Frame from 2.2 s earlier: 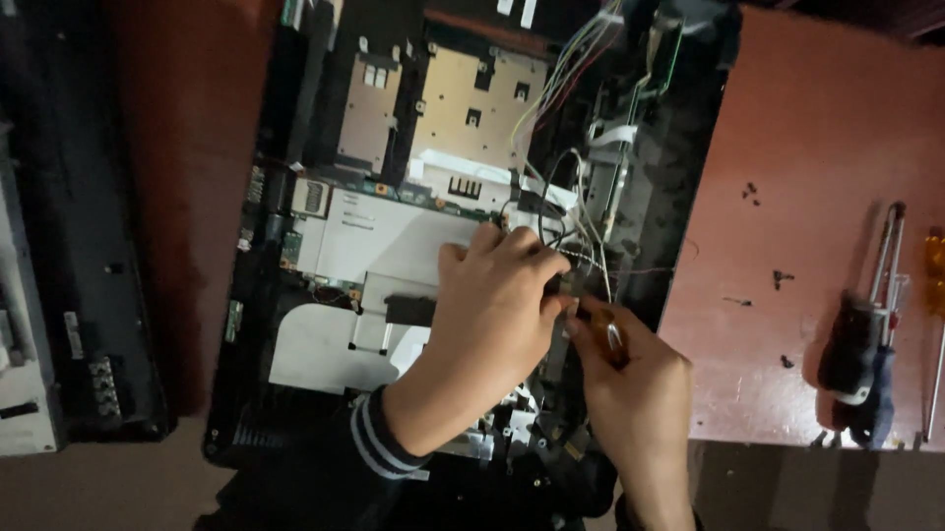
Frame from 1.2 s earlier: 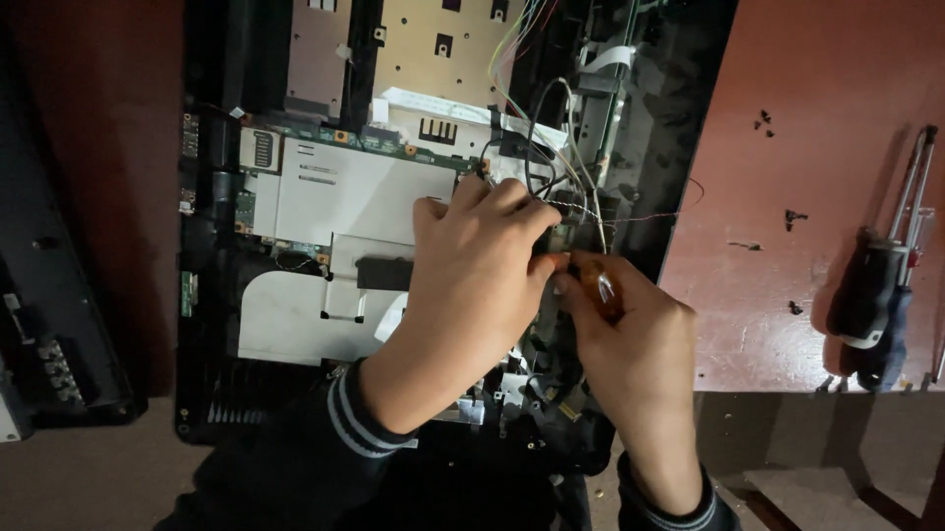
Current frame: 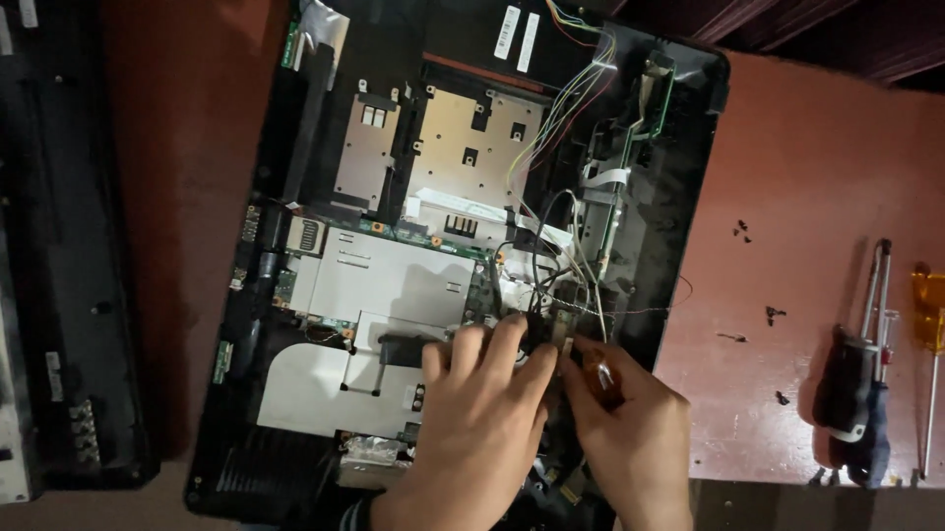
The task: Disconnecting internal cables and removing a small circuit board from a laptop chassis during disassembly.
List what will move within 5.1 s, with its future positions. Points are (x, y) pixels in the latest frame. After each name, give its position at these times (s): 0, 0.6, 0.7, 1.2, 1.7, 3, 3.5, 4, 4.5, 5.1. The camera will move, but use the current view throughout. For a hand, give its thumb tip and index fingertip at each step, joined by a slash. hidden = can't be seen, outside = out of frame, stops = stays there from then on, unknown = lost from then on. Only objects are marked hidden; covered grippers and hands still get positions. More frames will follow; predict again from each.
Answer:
left hand: (535, 410)/(548, 349) (515, 376)/(496, 337) (527, 386)/(501, 355) (535, 346)/(504, 342) (556, 331)/(547, 345) (496, 323)/(528, 309) (494, 286)/(508, 268) (524, 298)/(587, 227) (637, 314)/(624, 295) (558, 327)/(593, 323)

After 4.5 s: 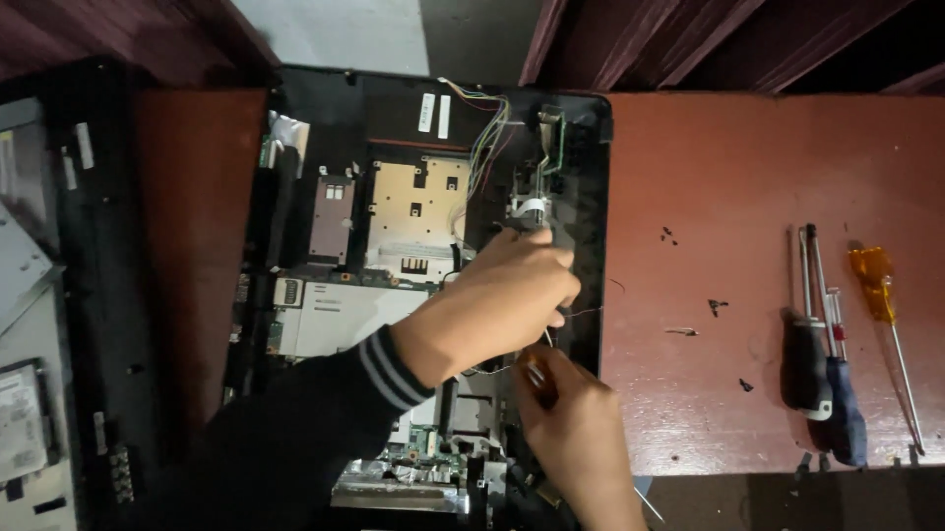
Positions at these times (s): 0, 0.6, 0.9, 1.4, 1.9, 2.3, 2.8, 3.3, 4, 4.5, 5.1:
orange-handled screwdriver: (536, 379) (534, 381) (536, 380) (532, 375) (537, 382) (531, 380) (534, 375) (542, 364) (578, 377) (577, 372) (604, 401)
small narrow circuit board: hidden hidden hidden hidden hidden hidden (507, 391) (509, 398) (542, 424) (523, 403) (535, 416)
multicolored wire cable with white connectors: (477, 170) (477, 170) (477, 170) (477, 170) (471, 177) (463, 178) (430, 227) (430, 224) (422, 233) (425, 257) (436, 294)
left hand: (562, 319)/(547, 304) (492, 340)/(522, 332) (500, 328)/(515, 326) (541, 292)/(510, 307) (556, 314)/(548, 328) (514, 295)/(530, 313) (463, 374)/(436, 391) (461, 382)/(472, 384) (464, 420)/(481, 395) (470, 442)/(478, 428) (487, 469)/(500, 466)
right hand: (518, 377)/(521, 362) (515, 381)/(523, 353) (514, 380)/(520, 360) (507, 373)/(512, 369) (514, 377)/(532, 389) (507, 377)/(511, 363) (504, 374)/(515, 357) (502, 371)/(510, 377) (551, 408)/(534, 398) (537, 390)/(531, 378) (554, 405)/(547, 377)

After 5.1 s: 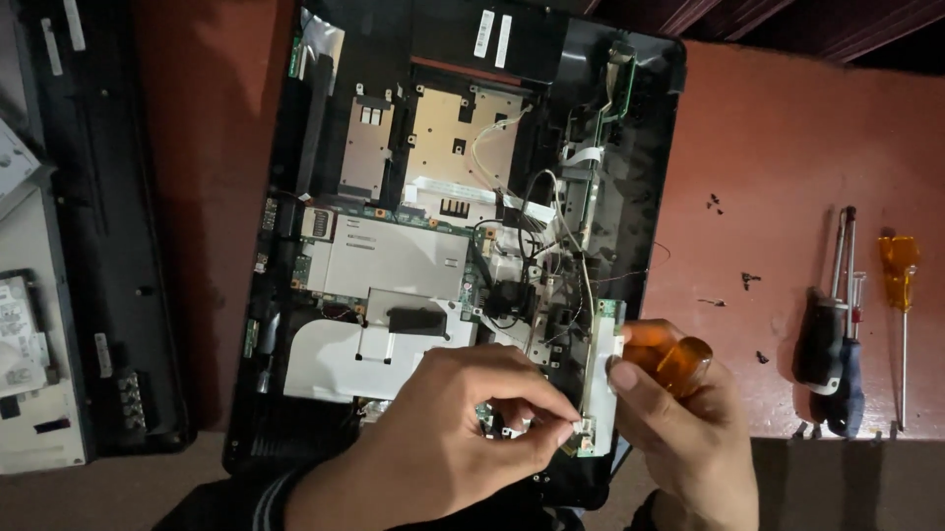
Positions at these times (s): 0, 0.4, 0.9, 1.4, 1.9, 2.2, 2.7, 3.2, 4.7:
orange-handled screwdriver: (679, 369) (682, 387) (675, 407) (665, 413) (668, 430) (673, 430) (682, 409) (678, 411) (696, 400)
small narrow circuit board: (601, 378) (601, 387) (592, 403) (583, 404) (588, 404) (592, 404) (600, 403) (597, 408) (614, 395)
multicolored wire cable with white connectors: (526, 243) (548, 254) (540, 264) (535, 268) (539, 272) (537, 272) stops
left hand: (572, 431)/(584, 429) (568, 442)/(575, 444) (564, 454)/(574, 453) (563, 455)/(558, 461) (562, 458)/(557, 461) (559, 465)/(561, 467) (566, 481)/(565, 489) (565, 485)/(554, 498) (567, 459)/(556, 464)
right hand: (623, 368)/(614, 340) (616, 379)/(609, 358) (602, 393)/(593, 373) (597, 394)/(586, 370) (597, 402)/(597, 371) (604, 406)/(597, 377) (626, 399)/(607, 372) (621, 405)/(609, 366) (641, 388)/(623, 354)

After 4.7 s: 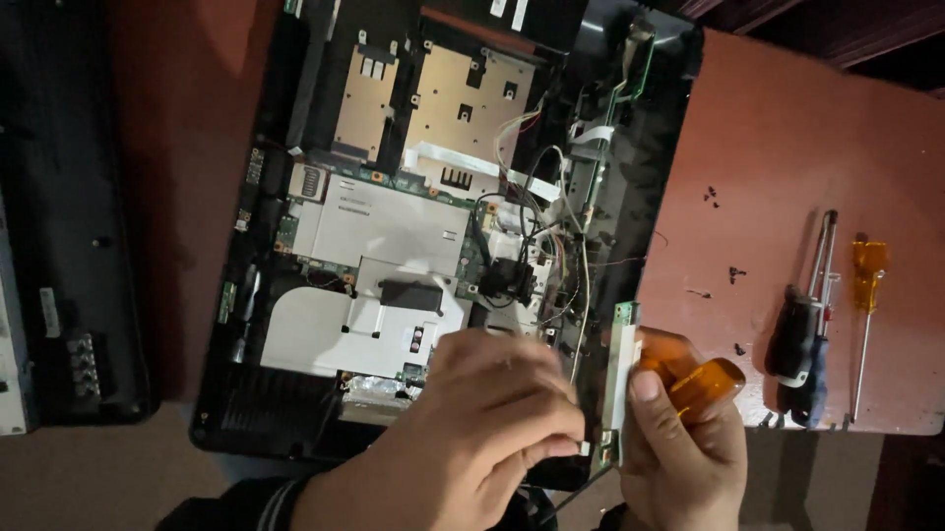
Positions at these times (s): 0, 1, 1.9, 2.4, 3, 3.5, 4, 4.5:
orange-handled screwdriver: (703, 389) (702, 423) (698, 407) (698, 392) (707, 413) (706, 420) (702, 427) (697, 432)
multicolored wire cable with white connectors: (554, 251) (541, 279) (520, 273) (530, 297) (492, 288) (492, 312) (492, 313) (485, 311)
left hand: (578, 445)/(567, 450) (578, 460)/(590, 452) (586, 435)/(588, 434) (585, 493)/(598, 457) (586, 495)/(609, 468) (583, 518)/(606, 458) (592, 452)/(589, 450) (584, 446)/(579, 448)
right hand: (648, 376)/(629, 341) (635, 393)/(621, 355) (643, 377)/(625, 349) (649, 381)/(628, 352) (648, 384)/(622, 366) (643, 393)/(625, 364) (637, 396)/(623, 370) (631, 395)/(626, 371)

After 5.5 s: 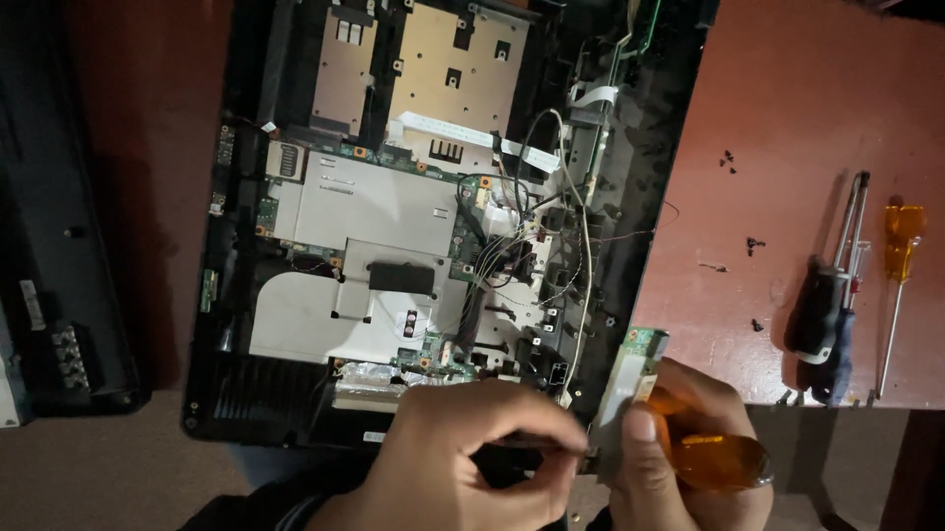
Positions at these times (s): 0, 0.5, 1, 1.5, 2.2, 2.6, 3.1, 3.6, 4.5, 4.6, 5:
orange-handled screwdriver: (719, 462) (717, 498) (746, 498) (718, 445) (734, 462) (626, 471) (613, 483) (750, 491) (928, 518) outside outside
small narrow circuit board: (623, 401) (632, 424) (653, 422) (644, 401) (650, 412) (601, 423) (596, 428) (652, 430) (839, 466) (866, 482) outside
multicolored wire cable with white connectors: (472, 295) (463, 300) (460, 302) (469, 293) (467, 301) (469, 303) (468, 303) (470, 319) (631, 449) (640, 459) (659, 456)
left hand: (576, 475)/(593, 444) (571, 499)/(589, 465) (564, 491)/(580, 449) (593, 514)/(596, 411) (590, 499)/(596, 470) (579, 483)/(616, 471) (584, 480)/(590, 471) (573, 501)/(575, 485) outside outside outside
right hand: (634, 411)/(652, 368) (623, 425)/(596, 420) (655, 428)/(671, 388) (649, 412)/(664, 371) (655, 410)/(665, 378) (601, 444)/(571, 388) (580, 466)/(553, 411) (669, 437)/(683, 399) (865, 473)/(847, 435) (899, 502)/(871, 457) outside

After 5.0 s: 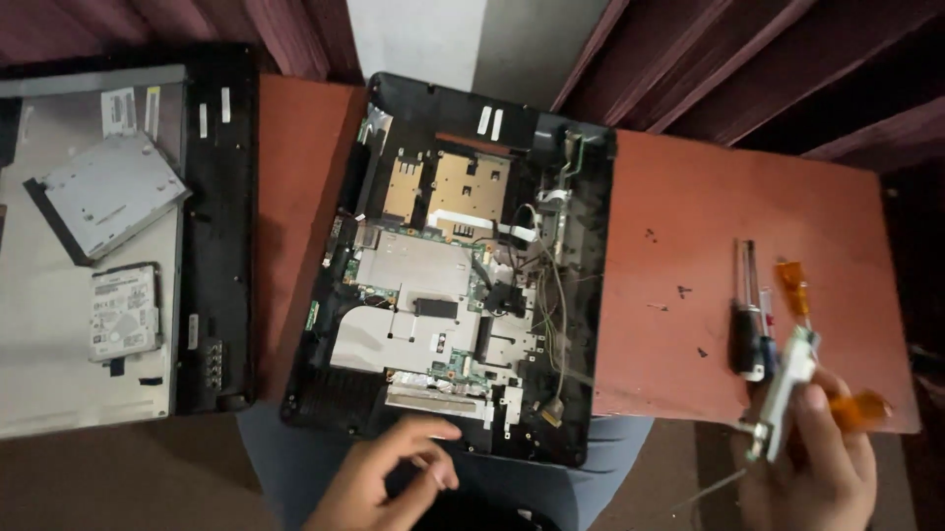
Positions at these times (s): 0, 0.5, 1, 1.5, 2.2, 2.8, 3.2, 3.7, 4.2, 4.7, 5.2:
orange-handled screwdriver: (853, 413) (856, 310) (884, 268) (699, 271) (599, 333) (598, 338) (599, 342) (599, 343) (597, 353) (581, 361) (582, 358)
small narrow circuit board: (783, 394) (791, 315) (830, 288) (655, 282) (562, 344) (559, 339) (559, 341) (560, 344) (563, 346) (552, 335) (543, 344)
multicolored wire cable with white connectors: (624, 409) (625, 349) (636, 289) (544, 211) (494, 346) (513, 354) (494, 348) (496, 345) (498, 344) (498, 340) (495, 359)
left hand: (443, 466)/(459, 437) (528, 411)/(536, 338) (581, 278)/(576, 279) (532, 194)/(528, 182) (495, 292)/(505, 279) (508, 318)/(528, 300) (526, 286)/(542, 286) (537, 287)/(540, 279) (546, 283)/(548, 275) (545, 293)/(550, 288) (537, 280)/(548, 289)
right hand: (756, 407)/(780, 401) (821, 294)/(817, 295) (856, 267)/(802, 249) (671, 276)/(668, 261) (570, 326)/(565, 332) (568, 333)/(562, 336) (570, 337)/(560, 330) (571, 339)/(561, 333) (570, 345)/(562, 334) (557, 346)/(561, 327) (554, 347)/(546, 340)

